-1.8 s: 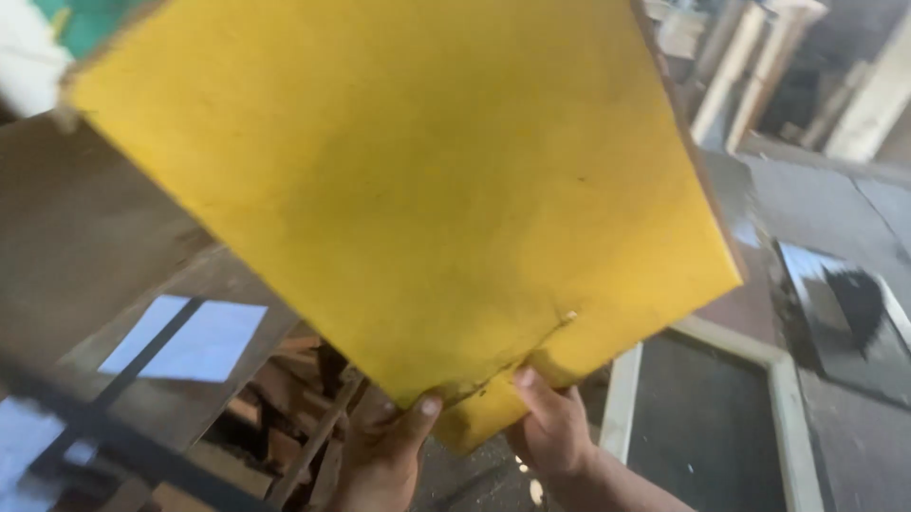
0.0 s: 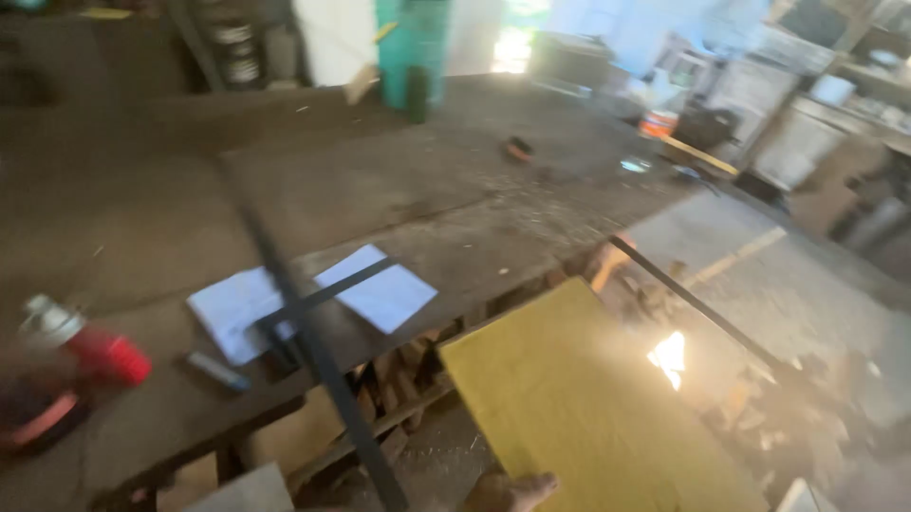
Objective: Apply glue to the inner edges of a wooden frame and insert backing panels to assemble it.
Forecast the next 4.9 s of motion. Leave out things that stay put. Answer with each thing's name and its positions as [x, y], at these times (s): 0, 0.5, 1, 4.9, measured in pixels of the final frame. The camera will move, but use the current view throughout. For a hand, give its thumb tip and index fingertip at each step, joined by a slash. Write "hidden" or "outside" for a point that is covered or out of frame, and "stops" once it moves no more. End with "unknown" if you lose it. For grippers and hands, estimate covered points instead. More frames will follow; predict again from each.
yellow panel with a cracked corner: [598, 420] [347, 114] hidden hidden
left hand: [538, 458]/[534, 463] [408, 196]/[384, 203] outside unknown

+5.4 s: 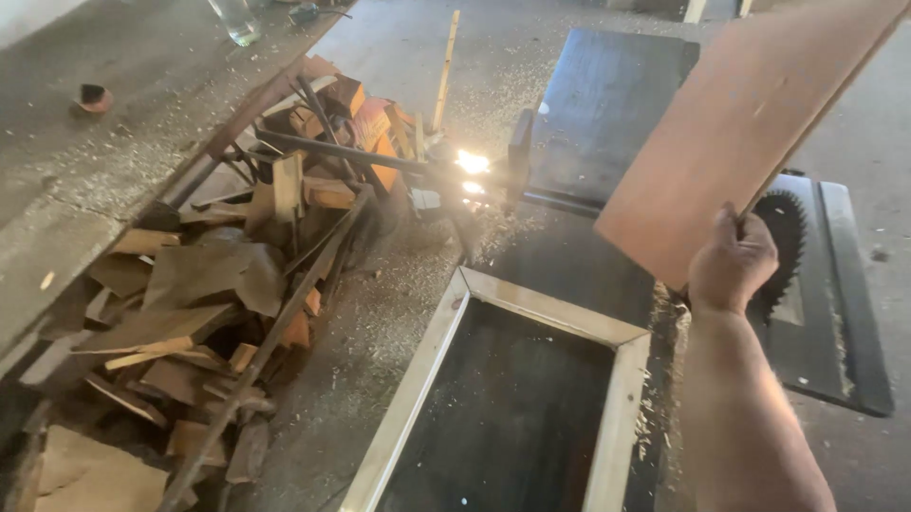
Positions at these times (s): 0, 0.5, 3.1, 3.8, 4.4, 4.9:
reddish-brown panel with three holes and a yellow reverse side: [754, 128] [594, 230] [235, 453] [397, 497] [468, 454] [473, 440]
right hand: [732, 208]/[724, 245] [704, 469]/[686, 475] outside outside outside outside

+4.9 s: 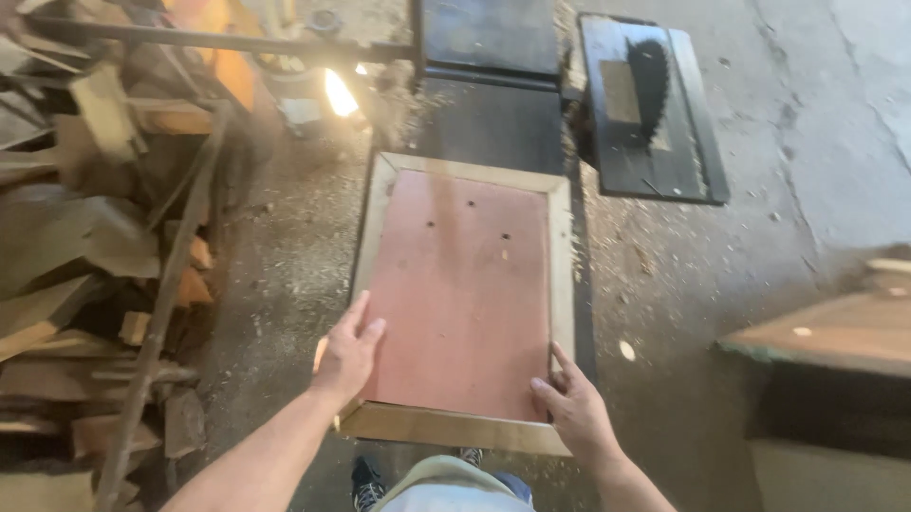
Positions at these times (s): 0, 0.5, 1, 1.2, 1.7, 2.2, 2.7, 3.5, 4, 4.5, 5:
left hand: [380, 322]/[365, 292] [373, 323]/[358, 295] [377, 329]/[361, 299] [378, 330]/[361, 300] [385, 328]/[366, 298] [388, 338]/[370, 311] [380, 410]/[361, 355] [393, 386]/[340, 334] [393, 388]/[353, 330] [408, 362]/[394, 328] [461, 261]/[456, 245]
right hand: [536, 383]/[552, 344] [524, 432]/[549, 375] [542, 421]/[554, 376] [543, 422]/[556, 375] [537, 420]/[550, 374] [534, 417]/[548, 376] [552, 415]/[582, 374] [523, 405]/[575, 362] [534, 396]/[575, 357] [553, 418]/[579, 378] [539, 468]/[567, 392]

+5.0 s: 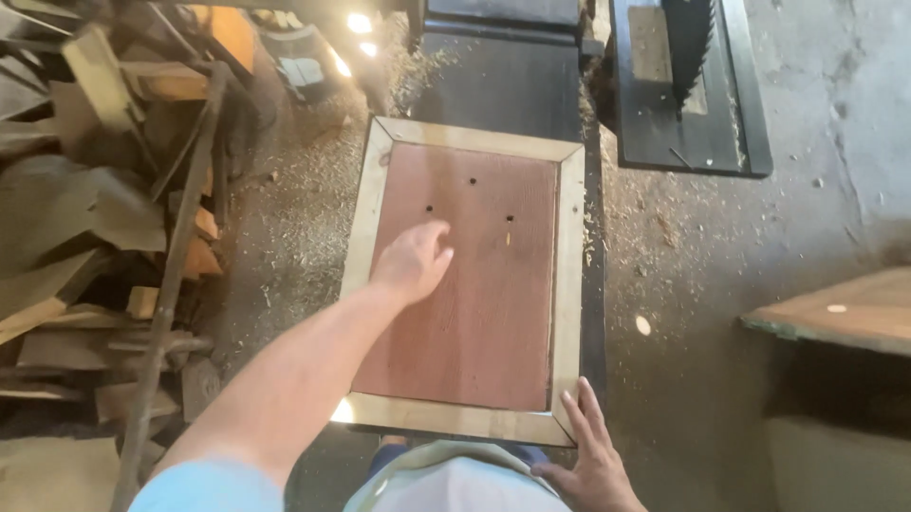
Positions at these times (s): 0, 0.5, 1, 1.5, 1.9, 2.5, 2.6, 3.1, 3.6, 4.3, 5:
left hand: [451, 249]/[447, 229] [465, 192]/[473, 190] [471, 197]/[474, 192] [479, 202]/[471, 194] [495, 228]/[483, 186] [493, 230]/[479, 191] [492, 231]/[477, 193] [484, 231]/[474, 188] [479, 229]/[470, 185] [447, 267]/[439, 200] [430, 273]/[423, 198]
right hand: [531, 468]/[566, 389] [534, 446]/[581, 390] [533, 441]/[581, 390] [537, 449]/[568, 392] [538, 451]/[568, 385] [533, 354]/[529, 295] [534, 354]/[528, 295] [531, 348]/[527, 304] [520, 343]/[512, 278] [536, 306]/[511, 273] [533, 293]/[521, 262]

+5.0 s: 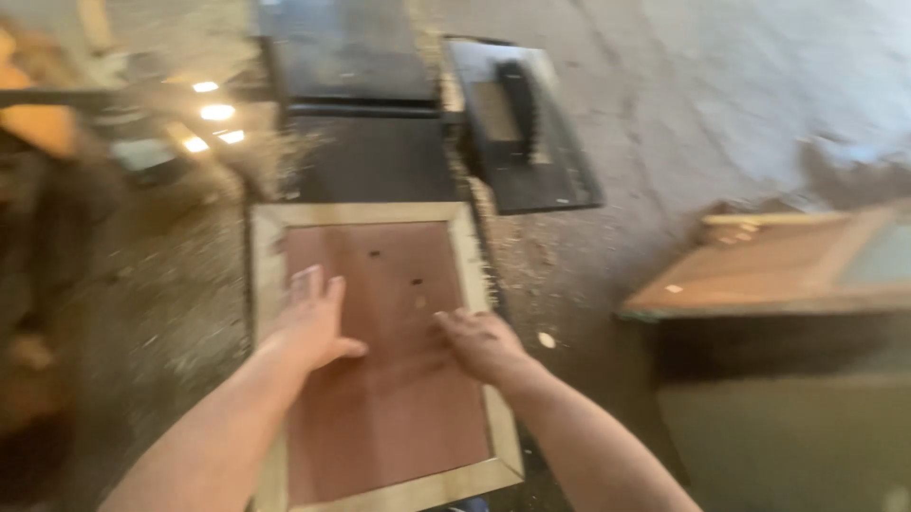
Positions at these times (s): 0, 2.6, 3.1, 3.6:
reddish-brown panel with three holes and a yellow reverse side: [384, 356] [356, 365] [327, 361] [353, 361]
light wooden rectangular frame: [384, 358] [384, 358] [341, 349] [364, 354]
left hand: [358, 353]/[335, 280] [311, 458]/[257, 391] unknown
right hand: [460, 346]/[443, 320] [433, 397]/[410, 319] [437, 403]/[509, 304] [449, 392]/[496, 352]

